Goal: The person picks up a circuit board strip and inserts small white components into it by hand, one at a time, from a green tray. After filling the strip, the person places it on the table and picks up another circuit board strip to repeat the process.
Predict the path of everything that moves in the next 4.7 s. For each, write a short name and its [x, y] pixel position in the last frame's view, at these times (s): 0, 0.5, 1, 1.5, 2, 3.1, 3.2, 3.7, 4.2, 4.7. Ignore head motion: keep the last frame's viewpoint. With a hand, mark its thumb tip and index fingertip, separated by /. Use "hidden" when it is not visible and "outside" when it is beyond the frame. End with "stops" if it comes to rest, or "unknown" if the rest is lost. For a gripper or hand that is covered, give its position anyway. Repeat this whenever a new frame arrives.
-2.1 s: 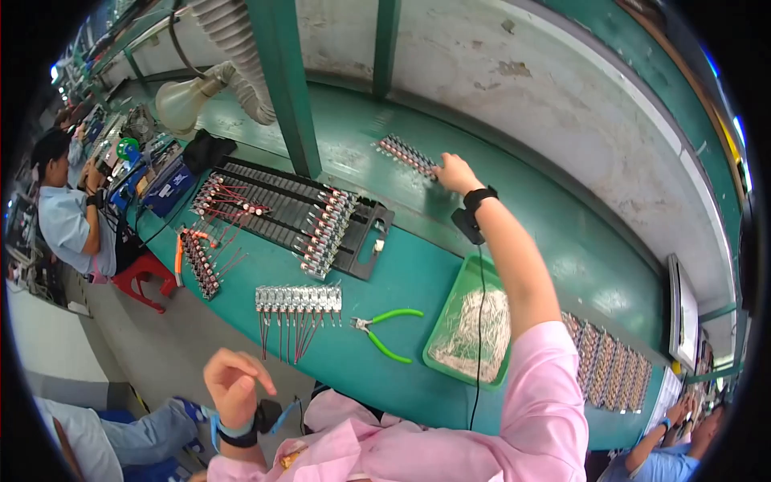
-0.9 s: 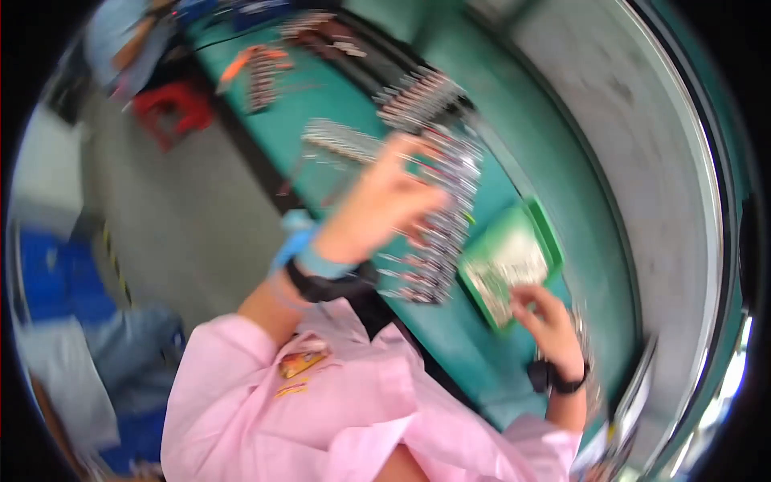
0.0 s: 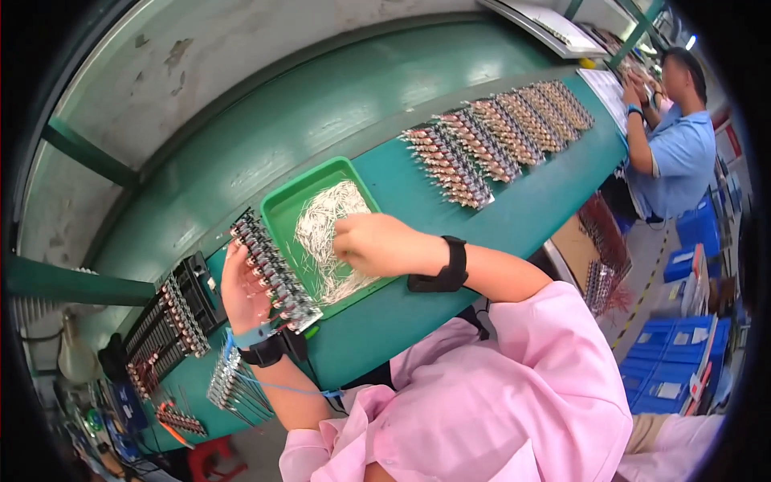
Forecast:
black circuit board strip with red wires: [276, 270] [311, 283] [317, 285] [317, 286] [318, 288] [319, 292] stops
left hand: [242, 242]/[245, 232] [293, 256]/[294, 246] [305, 262]/[299, 255] [307, 264]/[300, 255] [305, 267]/[300, 256] [309, 272]/[304, 259] [309, 271]/[304, 257] [311, 274]/[304, 263] stops
right hand: [352, 256]/[348, 254] [334, 225]/[328, 221] [337, 223]/[331, 209] [336, 225]/[327, 207] [331, 227]/[321, 206] [335, 230]/[320, 209] [335, 229]/[321, 208] [339, 236]/[324, 203] [343, 234]/[322, 204] [343, 233]/[316, 220]

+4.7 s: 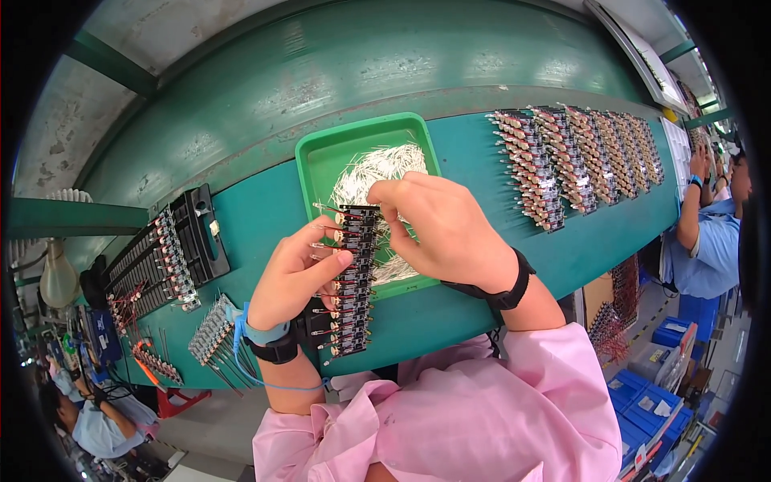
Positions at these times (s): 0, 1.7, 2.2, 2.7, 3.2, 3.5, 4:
right hand: [402, 216]/[379, 196] [399, 223]/[392, 185] [399, 225]/[383, 201] [400, 225]/[378, 213] unknown

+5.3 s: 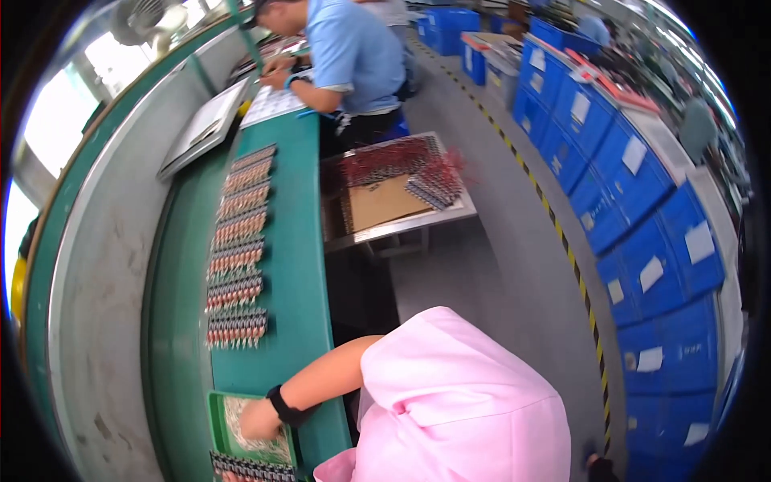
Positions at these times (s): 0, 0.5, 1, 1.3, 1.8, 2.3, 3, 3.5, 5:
black circuit board strip with red wires: [255, 469] [262, 446] [257, 432] [257, 436] [254, 453] stops
left hand: [225, 476]/[229, 471] [237, 453]/[237, 445] [232, 439]/[231, 431] [232, 439]/[228, 429] [238, 457]/[236, 452] stops
right hand: [275, 431]/[267, 430] [270, 422]/[267, 422] [254, 402]/[247, 403] [246, 404]/[238, 403] [236, 424]/[228, 425] [241, 430]/[233, 434] [245, 429]/[236, 433] unknown

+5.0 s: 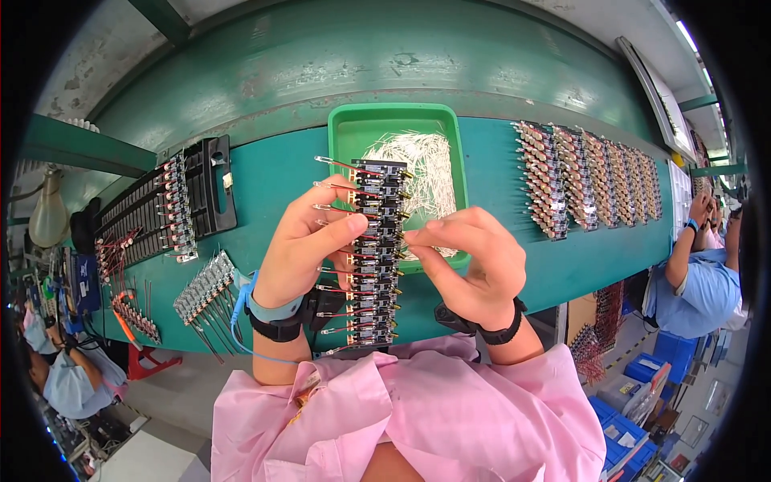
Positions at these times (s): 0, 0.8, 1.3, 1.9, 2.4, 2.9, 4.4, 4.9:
black circuit board strip with red wires: [377, 252] [378, 254] [377, 252] [353, 225] [361, 225] [366, 230] stops
left hand: [362, 216]/[361, 198] [365, 217]/[364, 197] [361, 215]/[362, 195] [337, 192]/[338, 177] [345, 189]/[345, 178] [349, 192]/[349, 177] stops
right hand: [421, 239]/[433, 223] [417, 242]/[426, 234] [425, 233]/[430, 225] [417, 234]/[412, 217] [416, 233]/[415, 231] [412, 230]/[410, 225] [414, 239]/[415, 235] [412, 236]/[415, 234]

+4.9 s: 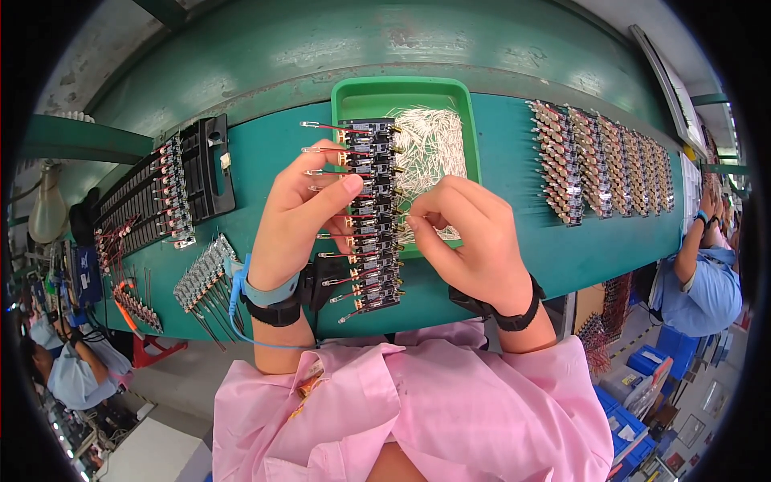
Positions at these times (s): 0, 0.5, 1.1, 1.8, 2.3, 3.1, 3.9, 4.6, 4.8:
left hand: [353, 173]/[354, 157] [354, 173]/[357, 157] [359, 175]/[367, 159] [350, 167]/[357, 153] [350, 168]/[357, 154] [352, 167]/[361, 154] [351, 167]/[361, 153] [338, 156]/[341, 146] [338, 156]/[341, 146]
right hand: [422, 217]/[426, 215] [420, 219]/[424, 217] [424, 211]/[424, 208] [428, 235]/[427, 232] [430, 237]/[429, 233] [427, 233]/[429, 229] [428, 221]/[429, 216] [424, 233]/[419, 225] [423, 235]/[418, 227]

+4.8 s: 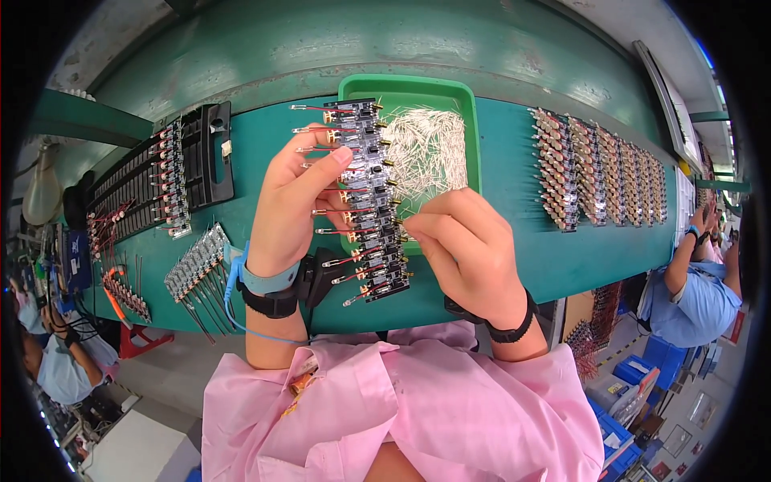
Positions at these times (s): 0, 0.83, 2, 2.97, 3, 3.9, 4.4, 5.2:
black circuit board strip with red wires: [369, 198] [369, 198] [374, 204] [365, 193] [365, 193] [364, 187] stops
left hand: [345, 149]/[347, 140] [345, 147]/[347, 140] [348, 149]/[353, 140] [341, 148]/[346, 138] [340, 148]/[345, 137] [338, 143]/[343, 133] [329, 138]/[333, 130] [331, 138]/[332, 134]

